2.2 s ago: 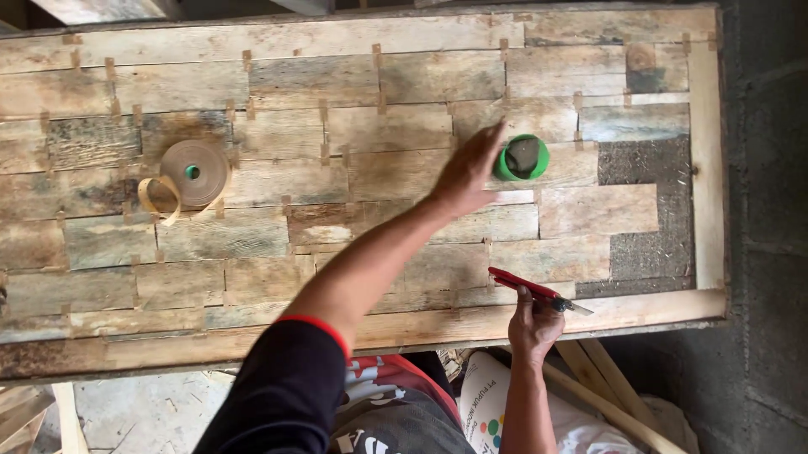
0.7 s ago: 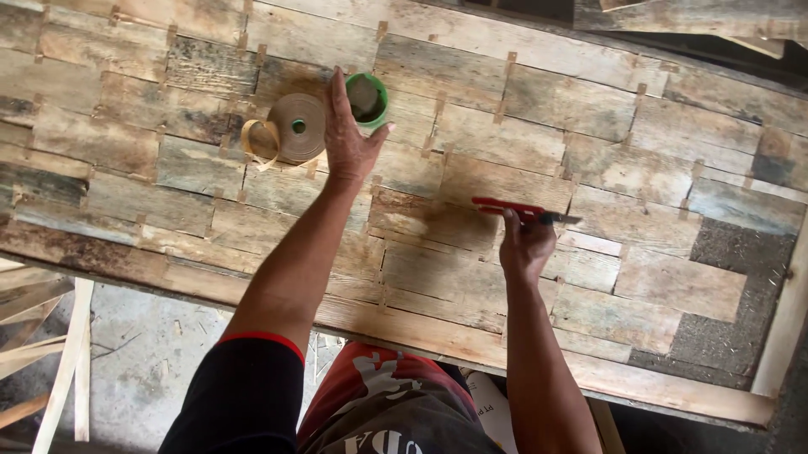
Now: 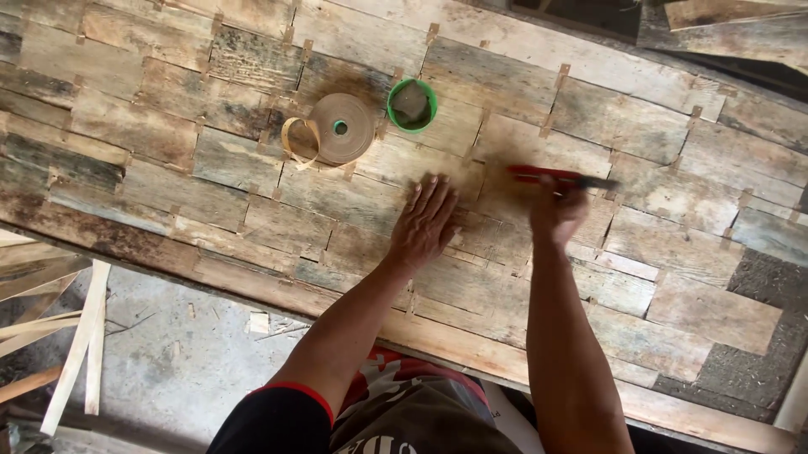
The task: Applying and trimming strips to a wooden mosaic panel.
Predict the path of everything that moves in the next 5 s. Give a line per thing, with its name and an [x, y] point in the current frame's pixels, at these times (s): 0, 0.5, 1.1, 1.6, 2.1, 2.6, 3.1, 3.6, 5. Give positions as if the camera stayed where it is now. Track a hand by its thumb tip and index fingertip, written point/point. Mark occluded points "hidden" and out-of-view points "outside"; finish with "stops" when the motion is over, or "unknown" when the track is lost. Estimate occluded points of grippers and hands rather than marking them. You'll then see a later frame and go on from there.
red utility knife: [559, 177] [661, 230] [615, 312] [535, 282] [334, 223] [310, 201] [310, 200] [309, 202] [330, 206]
left hand: [462, 226]/[455, 187] [464, 226]/[460, 189] [464, 255]/[448, 216] [287, 184]/[281, 174] [289, 176]/[294, 164] [286, 200]/[294, 177] [287, 203]/[295, 177] [290, 200]/[297, 177] [291, 179]/[293, 175]
right hand: [535, 181]/[541, 181] [633, 223]/[639, 226] [606, 306]/[604, 300] [525, 288]/[521, 282] [329, 230]/[334, 218] [309, 204]/[315, 196] [307, 202]/[315, 196] [306, 205]/[315, 200] [325, 208]/[337, 208]

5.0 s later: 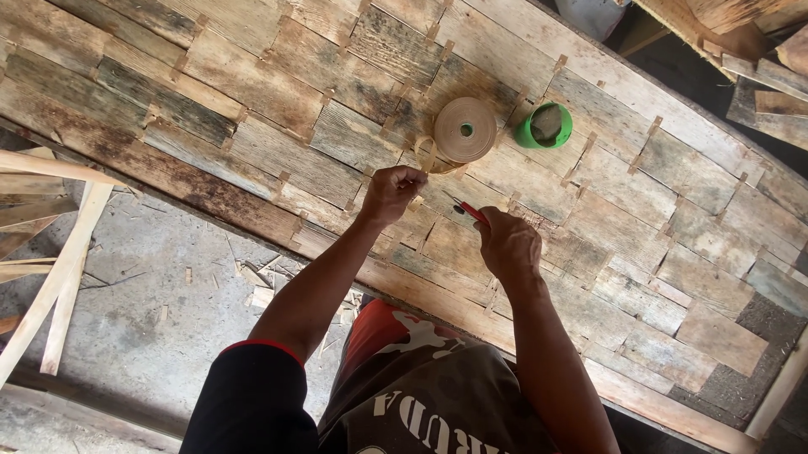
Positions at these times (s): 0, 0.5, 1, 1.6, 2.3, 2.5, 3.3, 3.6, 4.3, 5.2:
red utility knife: [482, 219] [468, 203] [464, 202] [456, 205] [501, 230] [499, 231] [493, 237] stops
short strip of brown paper tape: hidden hidden hidden [426, 193] [437, 190] [458, 193] [547, 131] [549, 122] [561, 126] [549, 118]
left hand: [423, 183]/[425, 179] [425, 197]/[431, 178] [424, 198]/[431, 177] [428, 195]/[437, 176] [435, 190]/[434, 182] [454, 188]/[452, 185] [551, 126]/[543, 125] [549, 111]/[530, 101] [545, 112]/[524, 104] [545, 114]/[542, 86]
right hand: [475, 220]/[481, 222] [463, 206]/[470, 202] [460, 207]/[465, 201] [459, 210]/[461, 207] [492, 237]/[507, 235] [493, 209]/[498, 202] [554, 133]/[558, 131] [556, 124]/[572, 120] [571, 131]/[590, 129] [548, 124]/[573, 126]

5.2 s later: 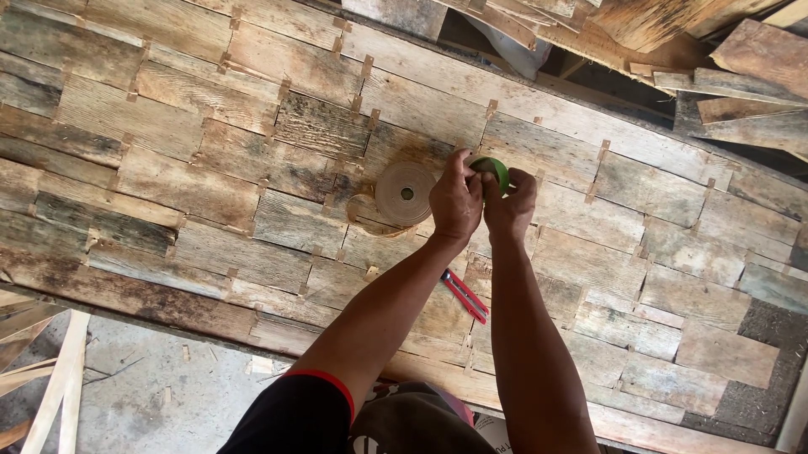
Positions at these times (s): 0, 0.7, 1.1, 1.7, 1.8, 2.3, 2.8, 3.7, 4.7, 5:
short strip of brown paper tape: [481, 177] [403, 193] [326, 243] [330, 247] [340, 243] [404, 225] [448, 204] [469, 177] [479, 183] [475, 184]
left hand: [477, 173]/[467, 149] [395, 192]/[389, 183] [318, 240]/[317, 236] [321, 242]/[326, 238] [328, 239]/[333, 235] [402, 220]/[404, 223] [446, 202]/[446, 205] [450, 171]/[447, 183] [454, 167]/[438, 184] [463, 176]/[460, 179]
right hand: [487, 175]/[512, 172] [477, 200]/[490, 192] [375, 269]/[371, 255] [384, 253]/[382, 253] [391, 247]/[392, 244] [450, 225]/[455, 220] [457, 208]/[456, 205] [480, 184]/[492, 171] [491, 187]/[510, 176] [485, 185]/[502, 171]

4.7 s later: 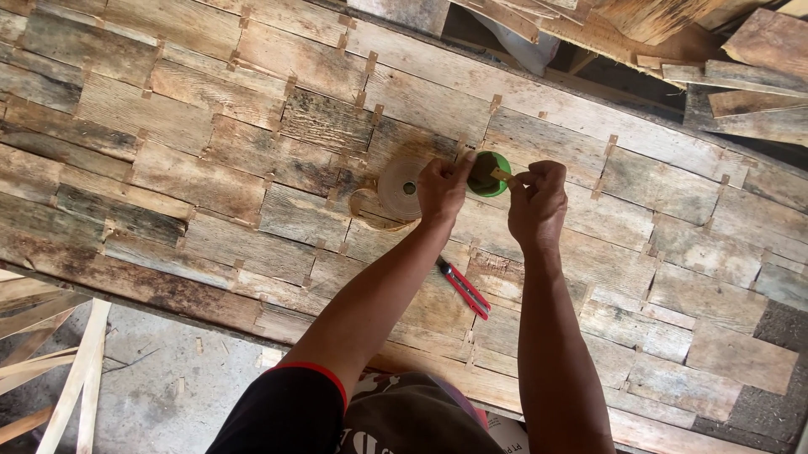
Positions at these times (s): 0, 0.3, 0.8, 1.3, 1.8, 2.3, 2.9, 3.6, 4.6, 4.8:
short strip of brown paper tape: [501, 175] [496, 176] [495, 177] [485, 176] [481, 172] [457, 202] [391, 360] outside [152, 264] [101, 201]
left hand: [476, 159]/[458, 176] [484, 168]/[482, 171] [490, 177]/[486, 177] [482, 169]/[474, 174] [481, 170]/[477, 172] [449, 206]/[446, 218] [384, 365]/[385, 363] outside outside/[12, 371] outside
right hand: [513, 179]/[534, 169] [508, 178]/[526, 164] [507, 179]/[526, 165] [527, 179]/[533, 170] [493, 168]/[502, 168] [516, 197]/[529, 197] [404, 366]/[402, 354] outside [143, 255]/[152, 249] [94, 196]/[106, 194]

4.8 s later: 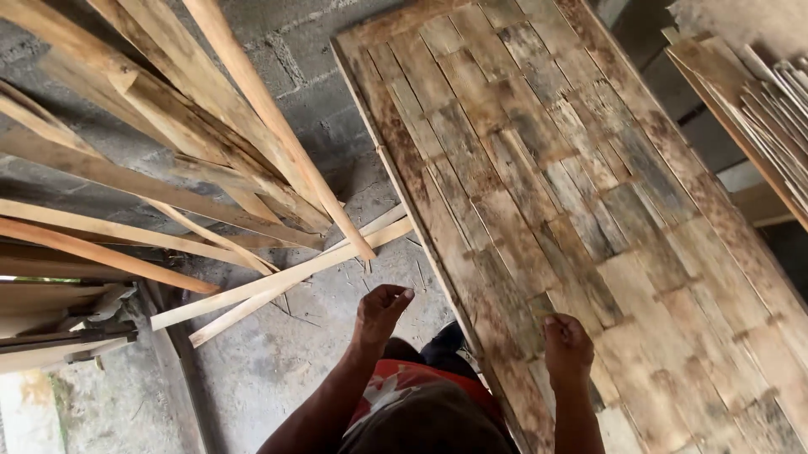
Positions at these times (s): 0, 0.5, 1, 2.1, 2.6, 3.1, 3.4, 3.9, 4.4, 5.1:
short strip of brown paper tape: [543, 317] [526, 138] [452, 27] [435, 24] [435, 29] [435, 25] [434, 23] [434, 30] stops
left hand: [410, 294]/[407, 296] [432, 112]/[420, 111] [448, 51]/[429, 40] [451, 49]/[429, 22] [452, 61]/[428, 34] [450, 50]/[425, 26] [447, 55]/[420, 29] [448, 56]/[427, 37] stops
right hand: [549, 316]/[548, 314] [531, 136]/[533, 140] [457, 24]/[459, 27] [441, 23]/[446, 27] [442, 23]/[448, 25] [444, 19]/[448, 24] [443, 18]/[444, 22] [442, 25]/[445, 31] [442, 18]/[454, 23] [439, 27]/[453, 29]

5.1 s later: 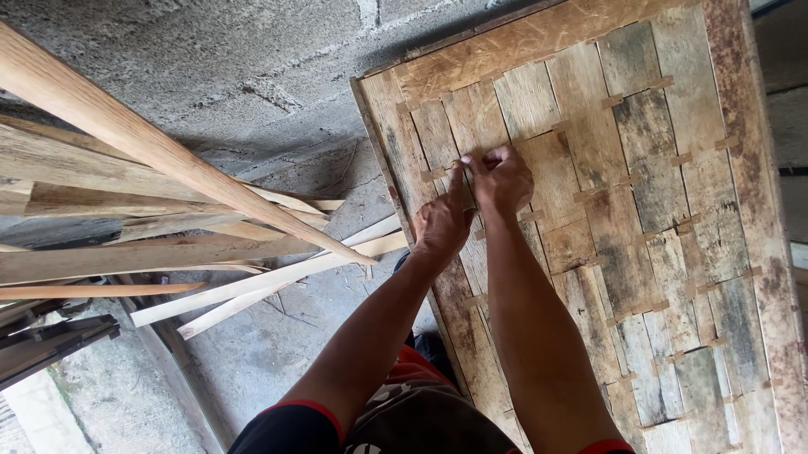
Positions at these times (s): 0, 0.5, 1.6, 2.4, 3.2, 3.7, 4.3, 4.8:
short strip of brown paper tape: [458, 161] [454, 162] hidden [498, 224] [507, 169] [501, 163] [498, 163] [498, 169]
left hand: [476, 202]/[451, 163] [473, 202]/[445, 166] [448, 204]/[436, 180] [490, 232]/[480, 197] [508, 234]/[500, 204] [504, 224]/[499, 180] [502, 225]/[497, 175] [504, 224]/[496, 173]
right hand: [470, 158]/[488, 160] [459, 159]/[488, 156] [488, 159]/[491, 164] [509, 223]/[504, 222] [517, 168]/[523, 171] [511, 158]/[519, 162] [508, 158]/[512, 164] [497, 161]/[506, 165]

